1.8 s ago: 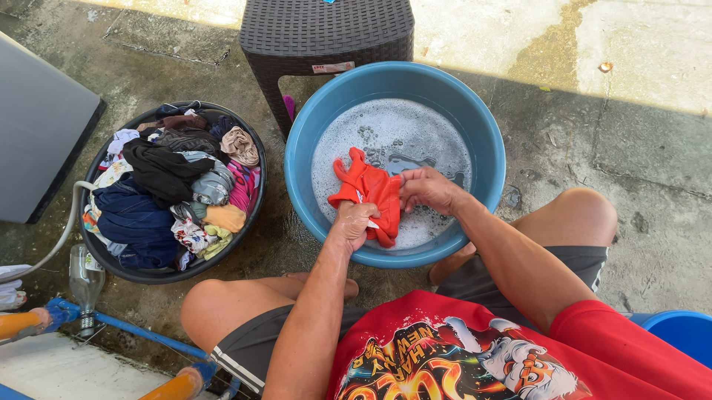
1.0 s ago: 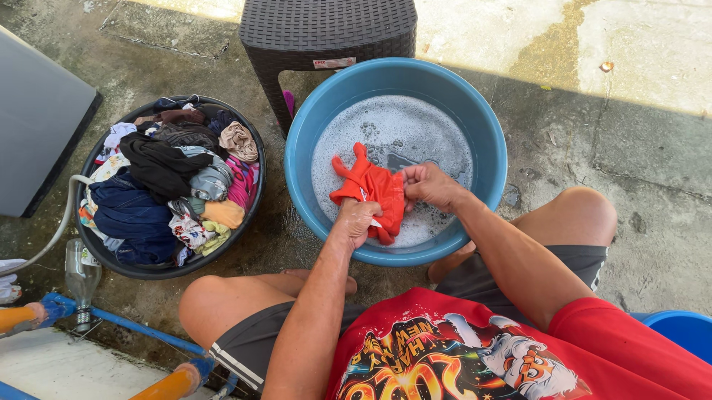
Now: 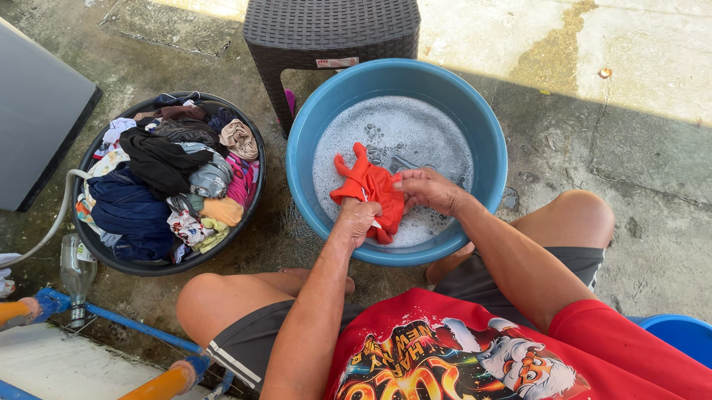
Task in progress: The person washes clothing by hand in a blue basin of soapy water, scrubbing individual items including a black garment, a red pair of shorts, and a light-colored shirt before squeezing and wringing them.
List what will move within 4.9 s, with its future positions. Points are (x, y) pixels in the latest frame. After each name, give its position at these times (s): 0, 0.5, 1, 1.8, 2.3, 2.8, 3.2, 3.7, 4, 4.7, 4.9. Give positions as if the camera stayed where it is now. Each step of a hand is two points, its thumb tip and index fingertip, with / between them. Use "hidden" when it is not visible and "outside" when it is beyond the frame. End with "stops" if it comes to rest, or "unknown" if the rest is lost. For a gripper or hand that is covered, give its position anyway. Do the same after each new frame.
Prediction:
red-orange garment: (373, 189) (374, 191) (375, 191) (361, 187) (344, 182) (363, 187) (337, 178) (365, 194) (365, 189) (374, 184) (376, 184)
left hand: (381, 210)/(378, 179) (384, 212)/(382, 184) (382, 213)/(382, 180) (380, 198)/(384, 185) (379, 197)/(377, 179) (369, 213)/(372, 180) (370, 204)/(373, 180) (374, 212)/(376, 194) (371, 204)/(370, 186) (390, 191)/(385, 183) (385, 189)/(383, 180)
right hand: (399, 186)/(391, 187) (398, 198)/(387, 193) (404, 201)/(388, 195) (372, 163)/(366, 155) (366, 176)/(376, 162) (432, 144)/(432, 150) (361, 184)/(352, 167) (378, 153)/(393, 146) (401, 158)/(388, 199) (405, 151)/(392, 166) (394, 173)/(387, 163)

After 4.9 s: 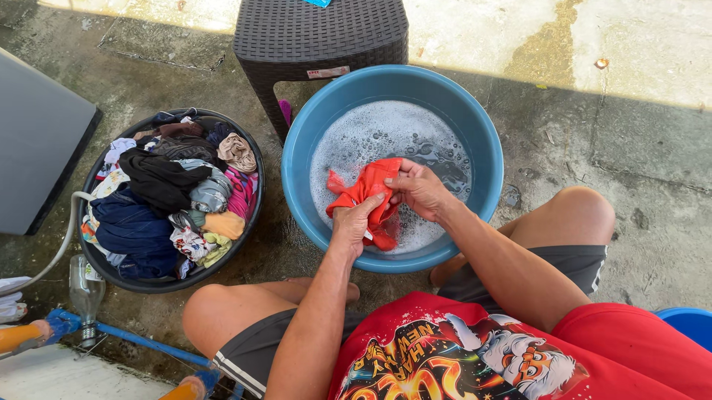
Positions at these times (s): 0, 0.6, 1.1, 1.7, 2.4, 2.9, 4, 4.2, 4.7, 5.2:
red-orange garment: (372, 190) (372, 188) (376, 186) (394, 195) (398, 203) (396, 222) (393, 200) (388, 202) (392, 224) (387, 211)
left hand: (380, 195)/(378, 186) (385, 202)/(379, 187) (386, 202)/(378, 194) (391, 212)/(388, 184) (385, 194)/(383, 177) (389, 217)/(389, 194) (380, 166)/(376, 178) (375, 184)/(374, 191) (380, 197)/(381, 204) (369, 206)/(369, 209)
right hand: (389, 178)/(382, 169) (395, 171)/(387, 161) (405, 152)/(392, 153) (407, 206)/(432, 205) (407, 193)/(410, 184) (406, 204)/(392, 195) (401, 183)/(400, 185) (404, 174)/(399, 176) (391, 199)/(391, 199) (402, 210)/(397, 211)

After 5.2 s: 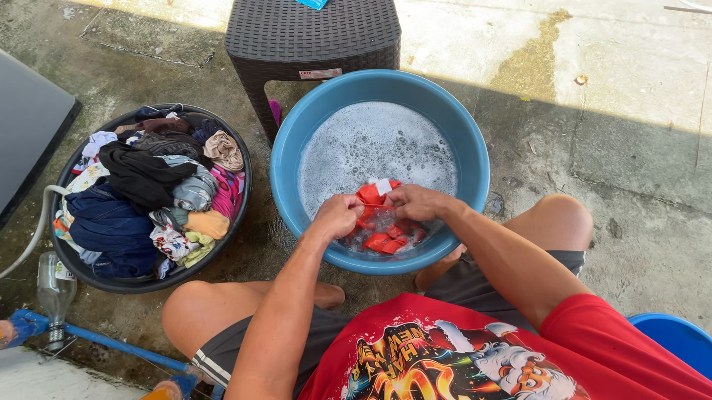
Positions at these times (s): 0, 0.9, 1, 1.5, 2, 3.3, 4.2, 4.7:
left hand: (362, 210)/(361, 213) (362, 198)/(356, 199) (361, 196)/(356, 199) (359, 195)/(353, 199) (353, 196)/(350, 203) (368, 218)/(375, 220) (376, 214)/(375, 220) (378, 212)/(370, 216)
right hand: (395, 215)/(389, 216) (384, 208)/(379, 214) (389, 209)/(381, 215) (393, 207)/(383, 213) (387, 202)/(382, 208) (391, 202)/(386, 193) (392, 205)/(382, 200) (391, 208)/(380, 205)

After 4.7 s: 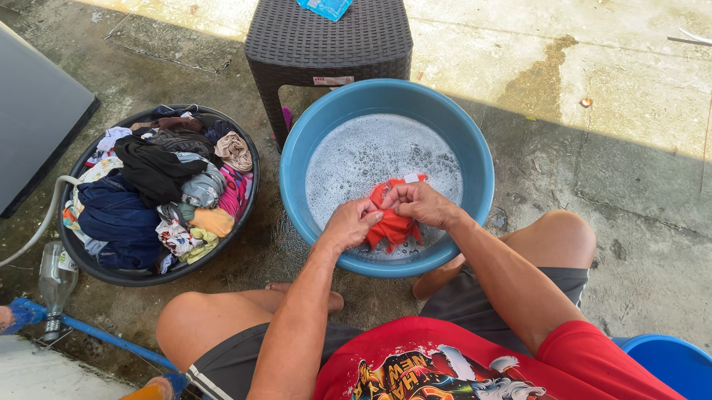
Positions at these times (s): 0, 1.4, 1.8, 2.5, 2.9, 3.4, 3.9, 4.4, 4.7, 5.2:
red-orange garment: (390, 220) (394, 198) (392, 210) (398, 211) (394, 219) (399, 207) (386, 205) (393, 218) (393, 212) (387, 209)
left hand: (383, 216)/(375, 219) (369, 227)/(374, 221) (385, 215)/(380, 214) (390, 210)/(383, 215) (384, 201)/(377, 211) (390, 207)/(385, 202) (365, 192)/(373, 189) (383, 195)/(383, 186) (392, 215)/(377, 194) (366, 200)/(370, 194)
right hand: (397, 212)/(385, 208) (384, 223)/(392, 227) (394, 218)/(393, 217) (407, 212)/(409, 214) (398, 202)/(391, 197) (420, 200)/(419, 195) (402, 252)/(396, 242) (394, 196)/(386, 188) (401, 181)/(394, 180) (391, 206)/(394, 195)

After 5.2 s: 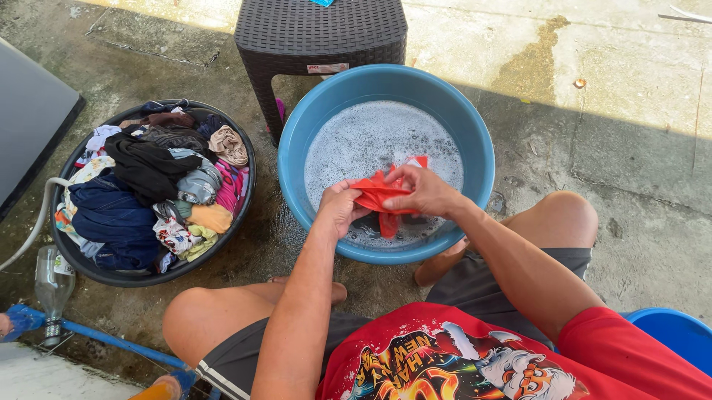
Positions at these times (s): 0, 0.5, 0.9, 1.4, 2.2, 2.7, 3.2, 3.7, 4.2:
red-orange garment: (384, 197) (383, 193) (391, 190) (379, 205) (380, 190) (380, 192) (377, 181) (379, 201) (391, 177)
left hand: (363, 189)/(366, 183) (363, 173)/(379, 176) (354, 171)/(372, 174) (359, 174)/(376, 177) (359, 171)/(363, 172) (372, 167)/(378, 179) (358, 164)/(369, 172) (363, 163)/(382, 171) (359, 160)/(368, 161)
right hand: (388, 193)/(390, 182) (397, 176)/(390, 177) (412, 164)/(402, 160) (392, 193)/(379, 176) (391, 172)/(391, 170) (380, 172)/(385, 170) (356, 183)/(364, 190) (374, 161)/(381, 169) (411, 138)/(398, 148)

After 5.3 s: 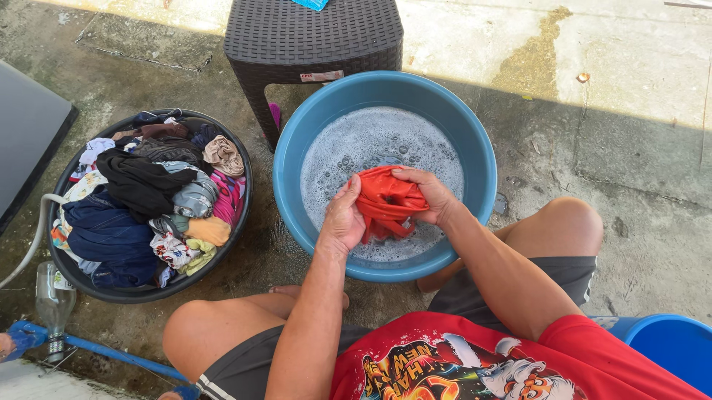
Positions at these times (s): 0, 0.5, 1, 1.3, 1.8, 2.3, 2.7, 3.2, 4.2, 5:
red-orange garment: (389, 199) (388, 210) (385, 221) (384, 216) (384, 222) (381, 221) stops
left hand: (355, 177)/(369, 174) (372, 181)/(381, 178) (381, 201)/(382, 198) (377, 211)/(371, 204) (371, 203)/(379, 199) (381, 216)/(385, 196) (380, 218)/(385, 198) (381, 221)/(387, 199) (376, 222)/(387, 199) (373, 221)/(384, 200)
right hand: (396, 171)/(383, 172) (380, 193)/(377, 190) (389, 197)/(383, 192) (389, 194)/(388, 190) (393, 185)/(388, 181) (389, 193)/(380, 188) (389, 199)/(378, 194) (384, 208)/(382, 196) (388, 204)/(379, 192) (390, 213)/(382, 201)

